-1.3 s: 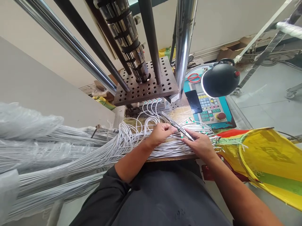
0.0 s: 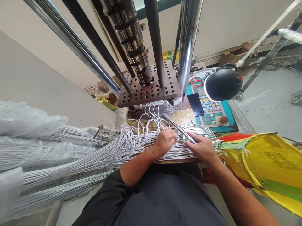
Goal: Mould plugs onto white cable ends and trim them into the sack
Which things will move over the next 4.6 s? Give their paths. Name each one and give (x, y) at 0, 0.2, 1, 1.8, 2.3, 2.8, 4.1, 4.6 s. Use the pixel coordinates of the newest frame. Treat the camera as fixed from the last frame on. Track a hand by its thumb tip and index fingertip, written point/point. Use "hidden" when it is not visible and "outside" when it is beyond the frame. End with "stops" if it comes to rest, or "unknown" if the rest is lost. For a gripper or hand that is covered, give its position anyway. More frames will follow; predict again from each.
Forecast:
white cables with green-tipped ends: (176, 138) (175, 138) (173, 135) (174, 134) (174, 133) (172, 131) stops
left hand: (176, 137)/(178, 139) (177, 135)/(178, 138) (171, 132)/(169, 135) (173, 133)/(170, 135) (174, 132)/(172, 131) (170, 126)/(171, 116) (171, 128)/(166, 131) (170, 127)/(166, 129)

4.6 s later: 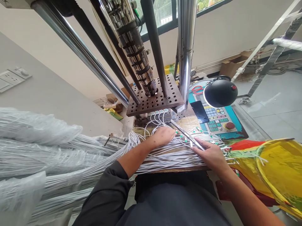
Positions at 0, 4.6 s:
white cables with green-tipped ends: (178, 137) (172, 144)
left hand: (176, 134)/(172, 136) (151, 119)/(153, 120)
right hand: (193, 146)/(193, 138) (161, 110)/(163, 109)

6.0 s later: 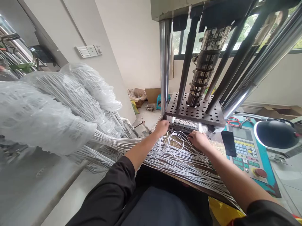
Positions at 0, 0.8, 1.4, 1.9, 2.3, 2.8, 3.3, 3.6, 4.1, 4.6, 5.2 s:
long metal jig bar: hidden (215, 162) (212, 155) (212, 155) (212, 155) (213, 156) (213, 155) (213, 156) (213, 156) (214, 158) (209, 143)
white cables with green-tipped ends: (194, 157) (195, 158) (196, 158) (195, 160) (204, 157) (205, 158) (205, 157) (205, 158) (205, 158) (205, 159) (195, 145)
right hand: (190, 138)/(189, 138) (214, 173)/(217, 164) (213, 170)/(215, 162) (213, 170)/(216, 163) (213, 170)/(215, 162) (214, 170)/(215, 164) (214, 170)/(215, 163) (214, 170)/(215, 162) (213, 170)/(215, 162) (214, 170)/(215, 162) (210, 152)/(210, 146)

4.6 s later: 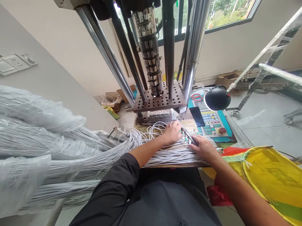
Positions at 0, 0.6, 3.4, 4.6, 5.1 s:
long metal jig bar: (188, 134) (180, 123) hidden hidden hidden
white cables with green-tipped ends: (181, 138) (170, 130) (159, 123) (157, 122) (155, 124)
left hand: (183, 135)/(182, 129) (174, 125)/(173, 118) (160, 115)/(160, 111) (152, 115)/(153, 117) (151, 116)/(152, 117)
right hand: (190, 144)/(190, 136) (183, 131)/(182, 125) (166, 114)/(161, 114) (161, 113)/(158, 112) (158, 116)/(152, 114)

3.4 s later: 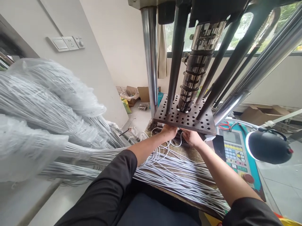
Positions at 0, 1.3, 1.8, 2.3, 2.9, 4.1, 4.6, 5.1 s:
left hand: (177, 131)/(178, 127) (168, 128)/(169, 130) (168, 129)/(168, 130) (128, 210)/(140, 197) (172, 129)/(171, 131) (178, 131)/(178, 132) (178, 132)/(179, 130) (183, 135)/(182, 135)
right hand: (184, 133)/(178, 131) (179, 129)/(176, 127) (174, 131)/(169, 127) (230, 187)/(224, 173) (184, 134)/(177, 129) (188, 137)/(184, 130) unknown

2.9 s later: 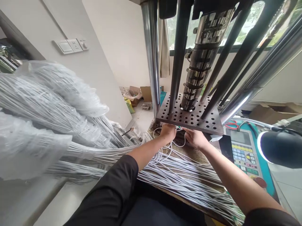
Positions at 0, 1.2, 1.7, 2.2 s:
left hand: (176, 129)/(175, 130) (181, 131)/(182, 131) (182, 131)/(182, 129) (187, 135)/(186, 135)
right hand: (187, 133)/(181, 129) (192, 136)/(188, 130) unknown

